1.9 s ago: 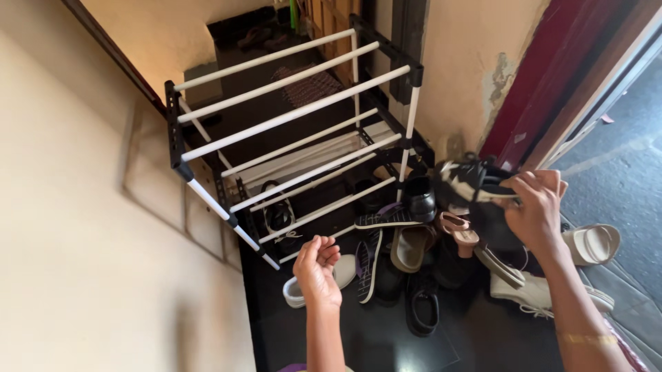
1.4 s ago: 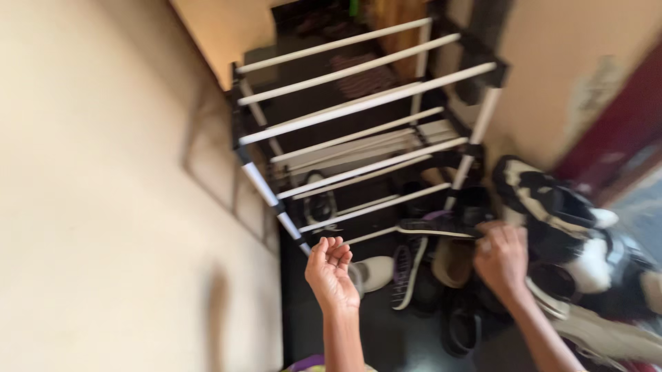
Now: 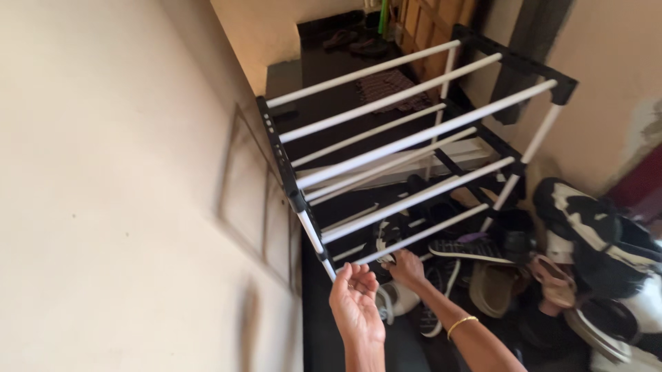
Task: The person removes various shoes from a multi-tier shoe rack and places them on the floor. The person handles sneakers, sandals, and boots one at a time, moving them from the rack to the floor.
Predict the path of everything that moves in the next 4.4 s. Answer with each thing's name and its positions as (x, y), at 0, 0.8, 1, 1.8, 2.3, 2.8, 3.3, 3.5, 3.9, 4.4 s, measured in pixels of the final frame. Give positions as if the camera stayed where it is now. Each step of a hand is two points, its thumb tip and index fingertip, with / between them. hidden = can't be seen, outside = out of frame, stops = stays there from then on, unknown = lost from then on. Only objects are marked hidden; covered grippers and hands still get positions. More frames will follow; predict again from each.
black and cream chunky sneaker: (391, 236) (656, 233) outside (633, 219) stops
left hand: (344, 265)/(353, 267) (376, 268)/(375, 265) (387, 267)/(385, 264) (385, 261)/(386, 257) (394, 264)/(397, 264) (403, 268)/(405, 269) (402, 280)/(404, 281) (404, 279)/(405, 280) (403, 275)/(405, 277) (422, 271)/(426, 271)
right hand: (383, 265)/(390, 255) outside outside (510, 283)/(508, 279) (497, 276)/(521, 272) (491, 290)/(501, 288) (492, 285)/(497, 288) (489, 284)/(493, 287) (499, 288)/(499, 291) (498, 295)/(496, 296)

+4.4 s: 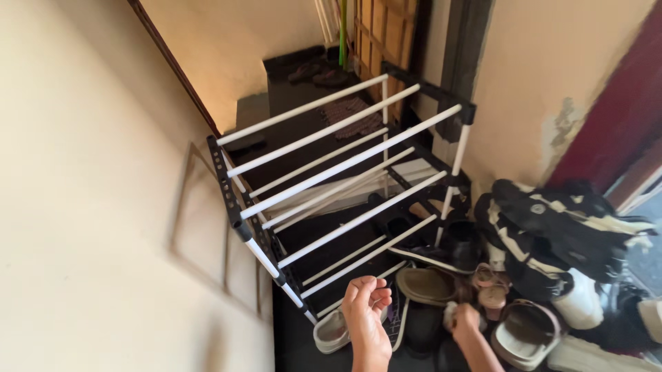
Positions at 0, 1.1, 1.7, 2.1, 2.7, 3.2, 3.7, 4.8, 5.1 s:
off-white cleaning cloth: (451, 315) (438, 300) (408, 278) (386, 275) (340, 285) (368, 291) (365, 291) (348, 302) (342, 308)
beige slide sandal: (429, 286) (429, 286) (429, 286) (429, 286) (429, 286) (423, 283) (421, 284) (443, 330) (443, 330)
black and purple canvas sneaker: (429, 255) (429, 255) (429, 255) (429, 255) (429, 255) (429, 255) (429, 255) (420, 296) (429, 293)
left hand: (370, 281)/(374, 281) (406, 307)/(413, 290) (416, 280)/(408, 272) (386, 273)/(382, 260) (327, 268)/(319, 259) (344, 278)/(339, 266) (343, 283)/(344, 271) (325, 300)/(322, 283) (317, 308)/(311, 289)
right hand: (458, 302)/(456, 302) (491, 300)/(480, 287) (414, 299)/(415, 270) (387, 310)/(391, 267) (379, 305)/(365, 279) (430, 284)/(438, 253) (415, 283)/(431, 249) (432, 289)/(430, 276) (410, 263)/(405, 233)

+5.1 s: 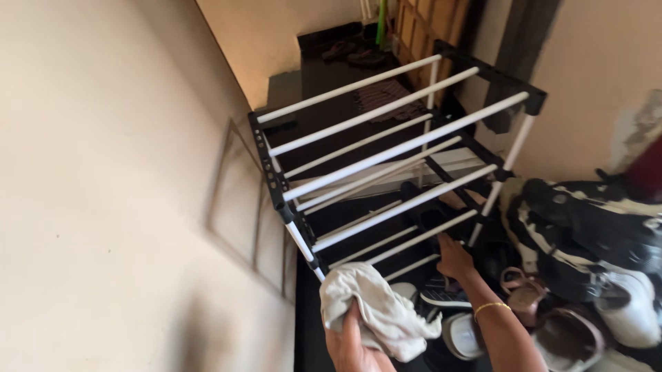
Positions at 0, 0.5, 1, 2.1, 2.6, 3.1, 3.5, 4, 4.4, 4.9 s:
off-white cleaning cloth: (375, 309) (373, 307) (396, 306) (414, 289) (412, 288) (358, 284) (356, 283) (344, 287) (295, 301) (322, 301)
black leather shoe: (428, 217) (437, 239) (466, 275) (624, 225) outside outside outside stops
white strap shoe: (398, 295) (398, 295) (398, 295) (398, 295) (398, 295) (398, 295) (398, 295) (386, 311) (370, 326) (477, 342)
left hand: (348, 306)/(342, 284) (339, 301)/(332, 284) (374, 302)/(365, 279) (389, 271)/(384, 259) (386, 267)/(382, 253) (331, 271)/(328, 256) (328, 270)/(327, 256) (320, 280)/(313, 266) (273, 299)/(265, 287) (303, 293)/(291, 282)
right hand: (442, 262)/(439, 230) (430, 268)/(437, 254) (463, 265)/(477, 263) outside outside (609, 332)/(615, 338) (532, 308)/(541, 299) (355, 325)/(352, 296) (381, 330)/(377, 323) (516, 348)/(501, 331)

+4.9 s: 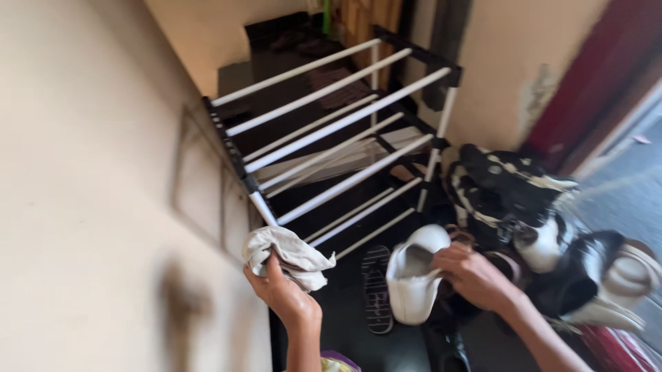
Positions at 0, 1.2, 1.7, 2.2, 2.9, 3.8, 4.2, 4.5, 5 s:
off-white cleaning cloth: (288, 257) (350, 228) (386, 216) (305, 181) (345, 184) (357, 247) (522, 228) (595, 200) (512, 230)
white strap shoe: (416, 275) (566, 248) stops
white and black shoe rack: (336, 153) (336, 153) (336, 153) (336, 153) (323, 160) (367, 208) (362, 216) (362, 214) (352, 206)
left hand: (270, 252)/(259, 245) (331, 225)/(325, 213) (338, 220)/(336, 214) (311, 224)/(307, 222) (291, 228)/(283, 226) (330, 232)/(333, 248) (327, 239)/(332, 253) (329, 243)/(331, 258) (399, 242)/(382, 235)
right hand: (449, 279)/(437, 268) (407, 242)/(415, 199) (395, 208)/(396, 194) (318, 203)/(307, 178) (362, 191)/(342, 178) (385, 256)/(361, 243) (553, 218)/(542, 211) (633, 152)/(626, 158) (514, 192)/(509, 180)

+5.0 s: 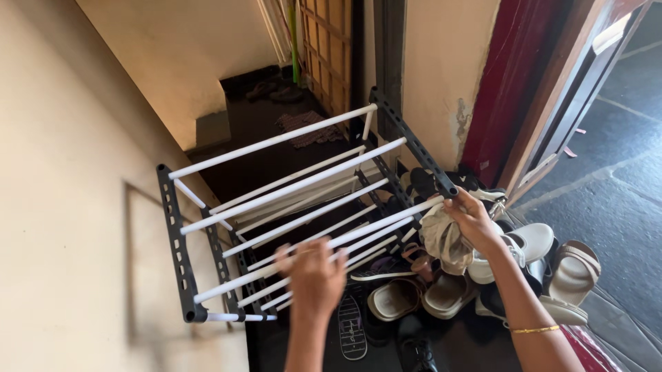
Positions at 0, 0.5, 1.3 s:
off-white cleaning cloth: (446, 237) (459, 251) (462, 258)
white and black shoe rack: (300, 217) (306, 227) (305, 231)
left hand: (343, 247)/(329, 242) (449, 210)/(437, 207) (445, 214)/(443, 215)
right hand: (444, 204)/(440, 194) (461, 215)/(465, 187) (467, 217)/(473, 192)

